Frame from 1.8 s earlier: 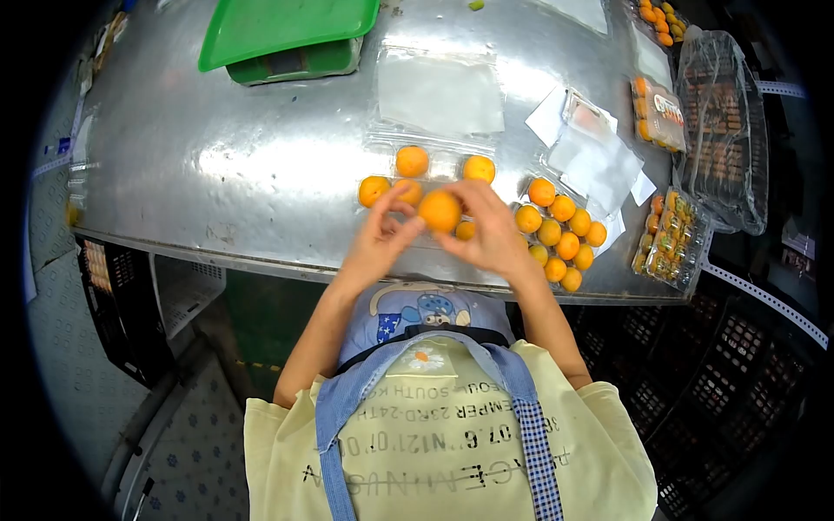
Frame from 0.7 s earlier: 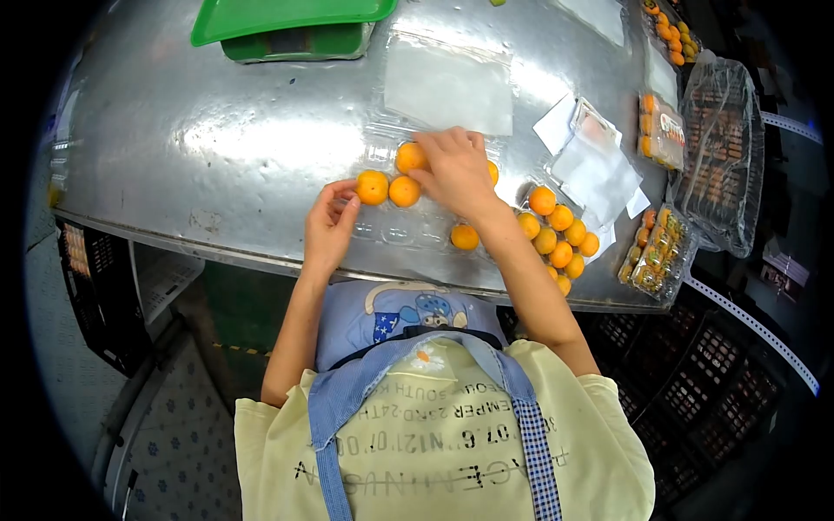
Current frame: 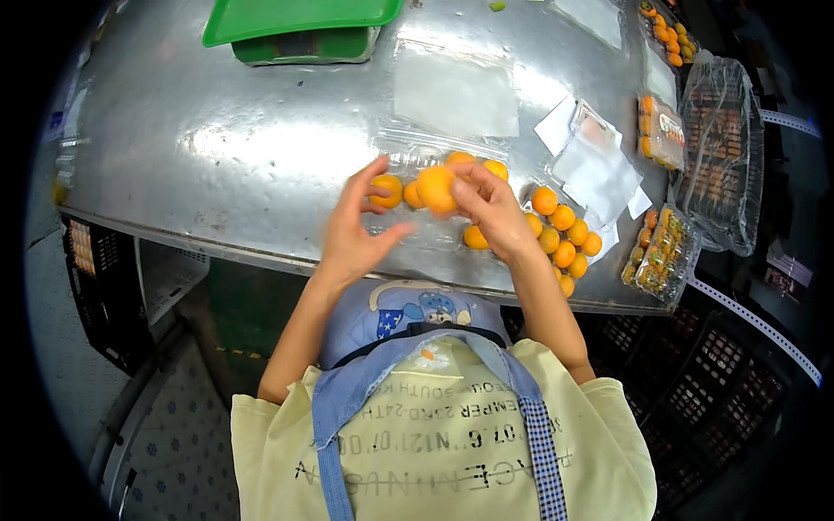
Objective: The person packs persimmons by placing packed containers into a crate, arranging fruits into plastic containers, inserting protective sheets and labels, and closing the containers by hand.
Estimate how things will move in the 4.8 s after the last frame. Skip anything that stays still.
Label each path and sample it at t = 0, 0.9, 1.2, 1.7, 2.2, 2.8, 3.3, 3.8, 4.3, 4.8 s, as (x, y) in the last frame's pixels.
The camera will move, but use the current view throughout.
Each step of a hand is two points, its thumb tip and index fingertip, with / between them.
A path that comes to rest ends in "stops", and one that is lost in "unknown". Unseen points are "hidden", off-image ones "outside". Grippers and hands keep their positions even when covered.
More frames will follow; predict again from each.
orange persimmon: (438, 189) (685, 186) (782, 213) hidden hidden hidden hidden hidden hidden hidden
orange persimmon: (414, 194) (414, 194) (414, 194) (418, 193) (423, 197) (412, 214) (392, 153) stops
orange persimmon: (384, 191) (384, 191) (384, 191) (384, 191) (384, 191) (384, 191) (384, 191) (388, 190) (380, 205) (386, 215)
left hand: (408, 220)/(391, 162) (463, 239)/(455, 181) (405, 212)/(399, 178) (332, 208)/(330, 196) (390, 214)/(389, 201) (406, 226)/(409, 188) (345, 199)/(351, 188) (348, 208)/(352, 200) (379, 225)/(364, 196) (387, 236)/(372, 198)
right hand: (454, 180)/(442, 170) (689, 184)/(673, 164) (730, 171)/(724, 157) (423, 205)/(426, 181) (426, 215)/(425, 188) (418, 238)/(415, 196) (391, 169)/(396, 140) (391, 207)/(389, 180) (383, 233)/(377, 191) (382, 244)/(392, 202)

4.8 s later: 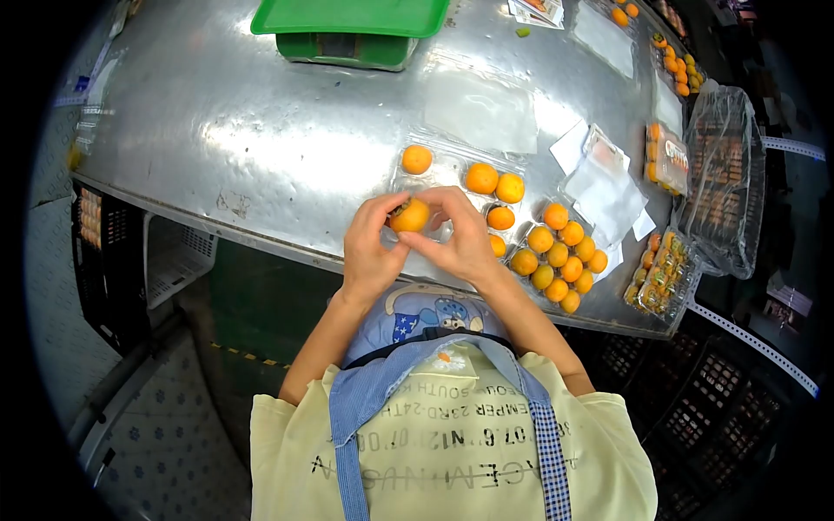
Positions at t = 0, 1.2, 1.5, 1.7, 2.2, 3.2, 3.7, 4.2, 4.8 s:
orange persimmon: (409, 215) (415, 228) (421, 229) (428, 220) (452, 169) stops
small orange persimmon: (494, 246) (494, 246) (494, 246) (494, 246) (494, 246) (495, 246) (502, 246) (585, 188) (576, 187)
left hand: (413, 230)/(404, 191) (399, 210)/(429, 226) (426, 230)/(421, 221) (426, 225)/(419, 212) (379, 206)/(388, 201) (409, 226)/(412, 218) (419, 236)/(422, 226) (431, 241)/(435, 231) (441, 233)/(443, 223)
right hand: (409, 235)/(422, 197) (431, 223)/(430, 207) (428, 249)/(430, 214) (434, 239)/(435, 202) (454, 182)/(454, 155) (504, 264)/(514, 243) (508, 261)/(521, 243) (593, 193)/(597, 191) (567, 225)/(578, 209)

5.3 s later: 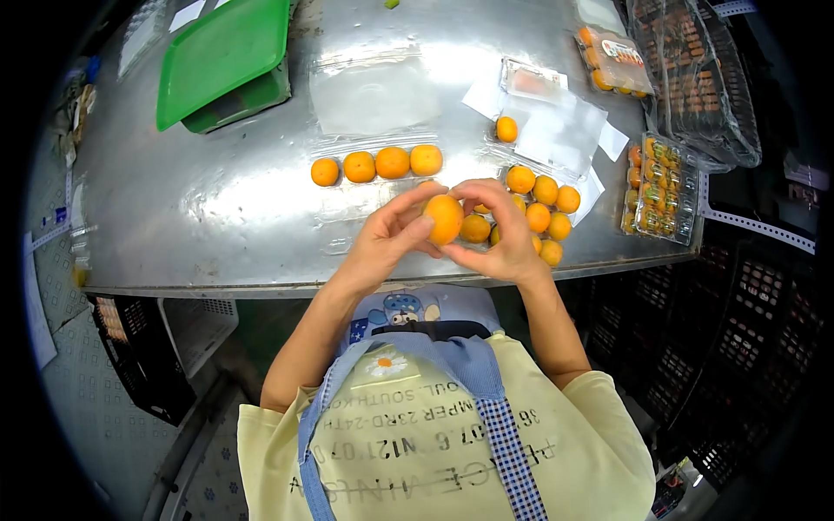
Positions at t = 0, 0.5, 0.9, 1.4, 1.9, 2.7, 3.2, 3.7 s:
orange persimmon: (442, 219) (432, 228) (392, 241) (395, 235) (400, 202) (394, 195) stops
orange persimmon: (520, 178) (520, 178) (520, 178) (520, 178) (520, 178) (520, 178) (520, 176) (464, 190)
left hand: (431, 217)/(439, 187) (418, 217)/(428, 211) (377, 209)/(417, 224) (366, 197)/(411, 219) (340, 212)/(356, 211) (363, 223)/(364, 204) (309, 230)/(300, 217) (369, 243)/(351, 201)
right hand: (448, 246)/(458, 190) (437, 224)/(429, 200) (452, 208)/(442, 198) (416, 256)/(413, 212) (403, 221)/(406, 187) (456, 185)/(466, 159) (516, 183)/(521, 163) (459, 211)/(472, 167)

